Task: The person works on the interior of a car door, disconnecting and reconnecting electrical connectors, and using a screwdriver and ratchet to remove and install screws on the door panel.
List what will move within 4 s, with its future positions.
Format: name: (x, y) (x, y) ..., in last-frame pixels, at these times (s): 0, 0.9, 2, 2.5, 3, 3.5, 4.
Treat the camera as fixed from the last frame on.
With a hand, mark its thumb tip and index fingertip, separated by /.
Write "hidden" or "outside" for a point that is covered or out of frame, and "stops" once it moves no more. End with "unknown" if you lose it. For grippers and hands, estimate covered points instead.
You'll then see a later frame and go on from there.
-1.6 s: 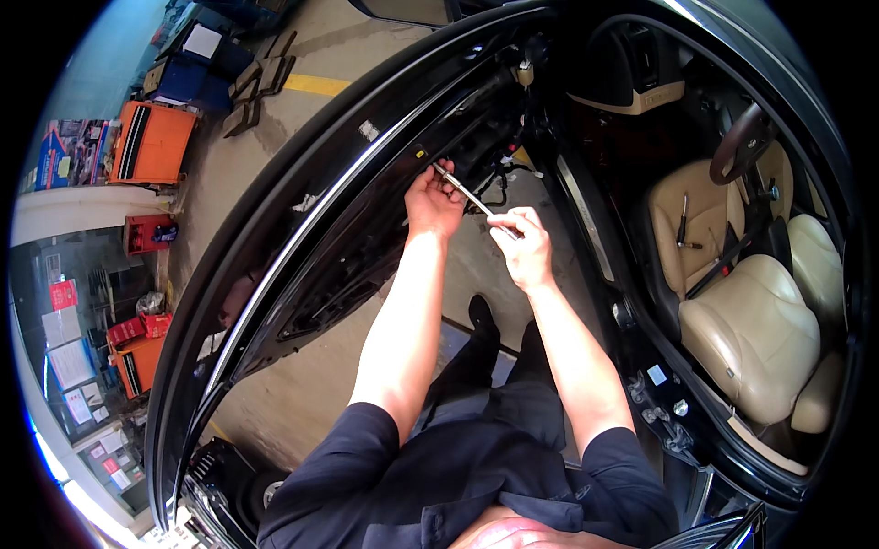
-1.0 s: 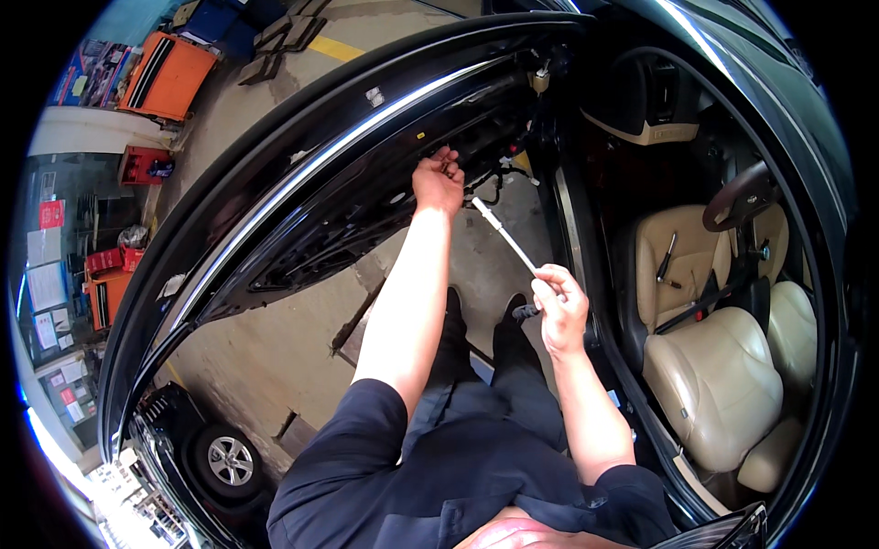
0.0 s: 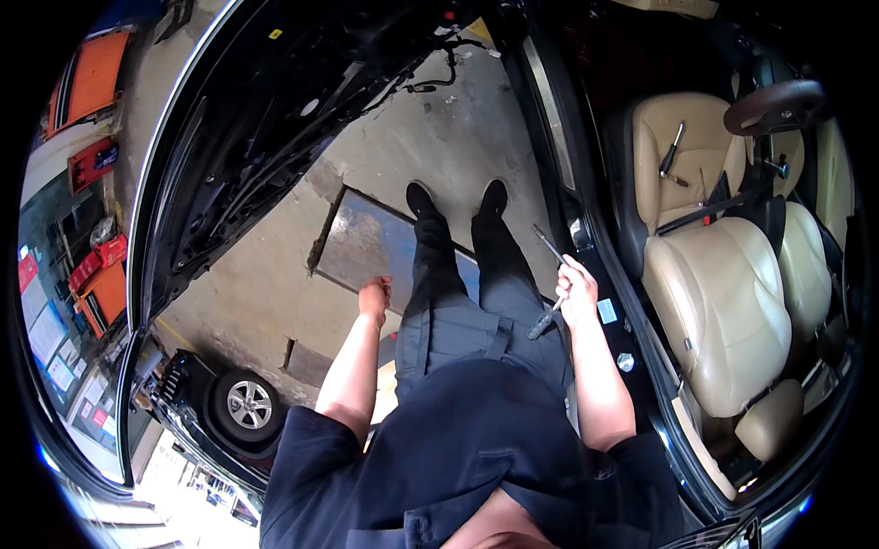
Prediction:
ratchet with long extension and socket: (560, 261) (531, 279) (484, 267) (491, 261) (476, 220) (466, 196) (456, 174)
left hand: (381, 282)/(389, 278) (451, 239)/(455, 240) (432, 245)/(435, 242) (441, 237)/(444, 234) (502, 150)/(502, 145) (588, 78)/(593, 73) (509, 110)/(496, 106)
right hand: (562, 266)/(562, 254) (487, 272)/(490, 258) (448, 262)/(454, 255) (447, 250)/(448, 237) (475, 223)/(473, 205) (479, 217)/(472, 210) (490, 203)/(483, 188)

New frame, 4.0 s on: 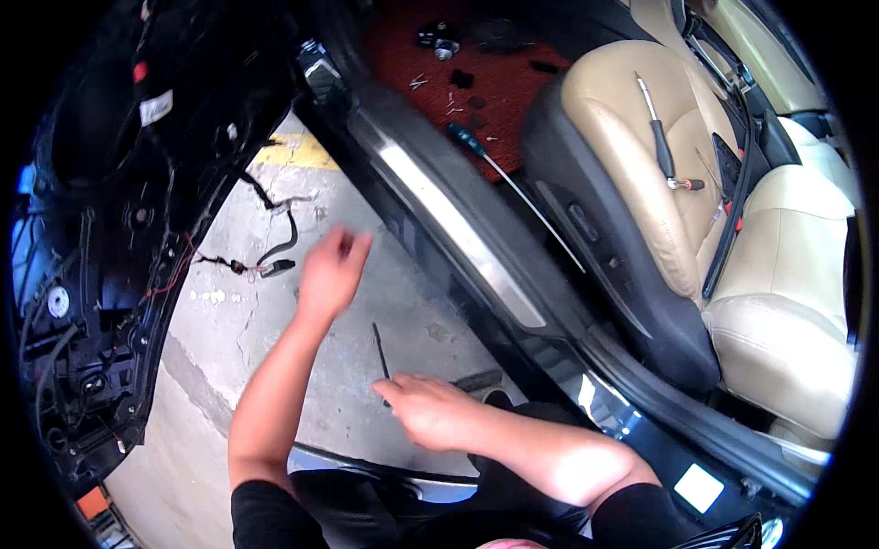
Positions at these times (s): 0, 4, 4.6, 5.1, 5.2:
ratchet with long extension and socket: (386, 375) (326, 366) stops
long screwdriver with teal handle: (511, 184) (517, 313) (416, 339) (374, 360) (374, 360)
small metal bolt: hidden hidden (396, 255) (402, 245) (408, 238)
left hand: (369, 239)/(354, 246) (274, 376)/(263, 360) (382, 290)/(376, 266) (325, 392)/(306, 360) (329, 390)/(311, 358)
right hand: (404, 416)/(382, 393) (557, 359)/(562, 338) (484, 386)/(481, 365) (408, 258)/(409, 245) (418, 263)/(420, 252)

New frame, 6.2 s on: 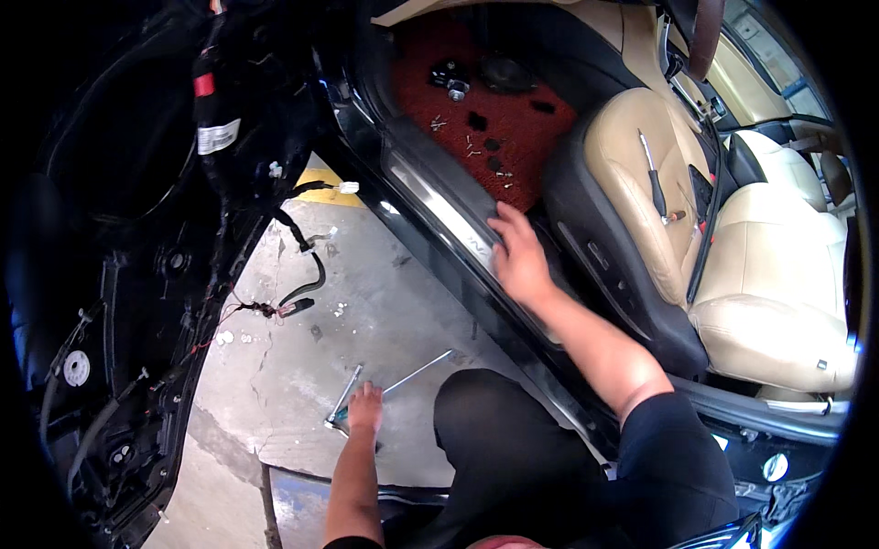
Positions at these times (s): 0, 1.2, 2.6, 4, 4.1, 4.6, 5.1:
ratchet with long extension and socket: (343, 395) hidden (350, 303) (342, 215) (347, 223) (342, 219) (368, 208)
long screwdriver with teal handle: (398, 382) hidden (717, 268) stops
wiring harness branch with white connector: (346, 187) hidden hidden (267, 252) (271, 252) (344, 199) (344, 199)
left hand: (376, 402)/(376, 391) (682, 185)/(670, 179) (353, 276)/(354, 285) (287, 240)/(276, 237) (289, 238)/(280, 238) (331, 197)/(334, 210) (333, 200)/(335, 201)
right hand: (501, 238)/(492, 216) (471, 259)/(462, 242) (377, 366)/(363, 323) (357, 227)/(344, 234) (348, 260)/(341, 255) (357, 233)/(353, 225) (367, 242)/(366, 205)

